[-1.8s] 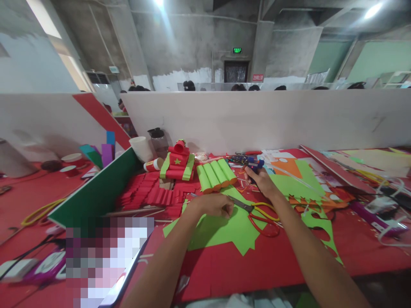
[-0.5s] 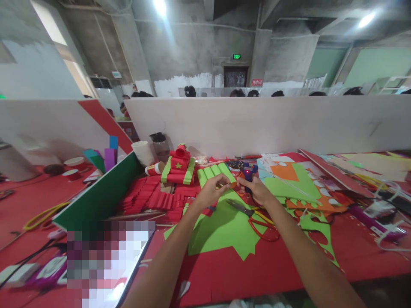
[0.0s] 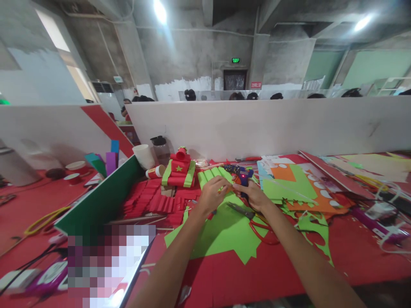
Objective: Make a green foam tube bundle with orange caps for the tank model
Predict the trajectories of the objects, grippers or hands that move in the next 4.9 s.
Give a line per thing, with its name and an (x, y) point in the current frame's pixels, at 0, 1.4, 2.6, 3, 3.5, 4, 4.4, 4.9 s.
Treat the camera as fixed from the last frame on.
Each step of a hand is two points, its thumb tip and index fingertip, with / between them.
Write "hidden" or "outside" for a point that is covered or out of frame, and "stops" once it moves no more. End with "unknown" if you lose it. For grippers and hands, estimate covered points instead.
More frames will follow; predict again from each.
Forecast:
small green foam star: (230, 187) (229, 188) (229, 190) (229, 190) (221, 184) (216, 180) stops
left hand: (227, 186)/(231, 188) (228, 187)/(227, 190) (228, 190)/(227, 193) (229, 191)/(227, 194) (220, 185)/(219, 188) (214, 180)/(213, 184) stops
right hand: (233, 186)/(234, 185) (233, 189)/(234, 189) (232, 190)/(234, 189) (232, 190)/(234, 189) (243, 174)/(240, 179) (244, 180)/(243, 187) (242, 178)/(242, 186) (235, 185)/(235, 185)

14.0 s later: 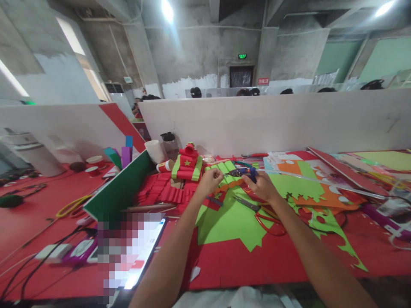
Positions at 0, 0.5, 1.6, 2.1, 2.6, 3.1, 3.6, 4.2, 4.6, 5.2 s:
blue hot glue gun: (245, 172) (246, 172) (245, 172) (245, 172) (245, 172) (245, 172) (247, 175) (247, 182) (250, 172) (253, 165)
right hand: (243, 177)/(243, 179) (245, 176)/(245, 181) (243, 177)/(243, 179) (243, 177)/(242, 179) (244, 177)/(243, 179) (245, 177)/(247, 184) (245, 180)/(251, 186) (248, 184)/(254, 190) (249, 177)/(256, 185) (252, 177)/(256, 180)

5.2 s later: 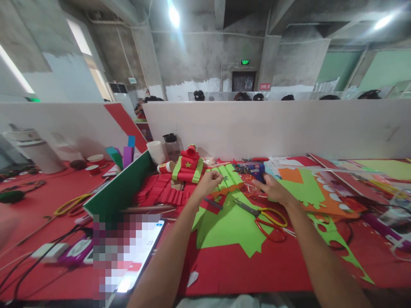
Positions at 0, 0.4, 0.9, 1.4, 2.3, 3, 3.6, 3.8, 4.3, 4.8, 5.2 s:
blue hot glue gun: (254, 169) (257, 185) (271, 163) (260, 183) stops
small green foam star: (224, 178) (222, 176) (219, 175) (219, 175) (219, 175) (217, 173) (212, 166) (212, 165) (214, 168) hidden hidden
green foam tube bundle with orange caps: (228, 177) (228, 177) (228, 177) (228, 177) (228, 177) (225, 178) (236, 161) (244, 158) (240, 163) stops
left hand: (224, 178)/(221, 182) (221, 177)/(220, 180) (219, 175)/(218, 179) (219, 175)/(217, 179) (218, 176)/(216, 179) (217, 175)/(215, 178) (211, 166)/(210, 170) (212, 166)/(211, 170) (211, 170)/(211, 172) (209, 170)/(209, 171) (207, 170)/(206, 170)
right hand: (252, 181)/(256, 185) (259, 198)/(256, 191) (273, 174)/(278, 177) (267, 191)/(273, 191) (269, 192)/(272, 191) (231, 179)/(234, 172) (245, 161)/(249, 157) (254, 160)/(257, 158) (252, 166)/(254, 166) (248, 165)/(251, 164) (245, 167)/(248, 164)

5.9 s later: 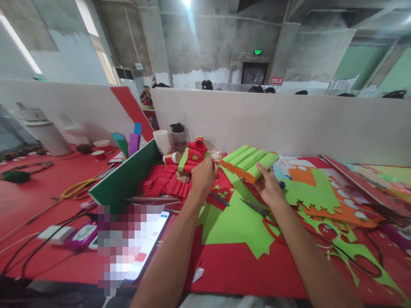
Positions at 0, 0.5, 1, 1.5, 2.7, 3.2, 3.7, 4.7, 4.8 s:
green foam tube bundle with orange caps: (249, 163) (299, 151) (356, 153) (266, 157) (246, 164) stops
left hand: (215, 166)/(213, 165) (215, 166)/(214, 166) (217, 168)/(216, 170) (217, 165)/(216, 167) (216, 165)/(215, 166) (219, 165)/(217, 166) (217, 158)/(217, 156) (228, 161)/(227, 159) (227, 161)/(227, 160)
right hand: (257, 165)/(259, 162) (291, 159)/(303, 160) (342, 164)/(349, 161) (271, 161)/(273, 159) (249, 170)/(253, 165) (249, 169)/(253, 164) (261, 165)/(258, 163) (263, 166)/(258, 167) (263, 166)/(258, 167)

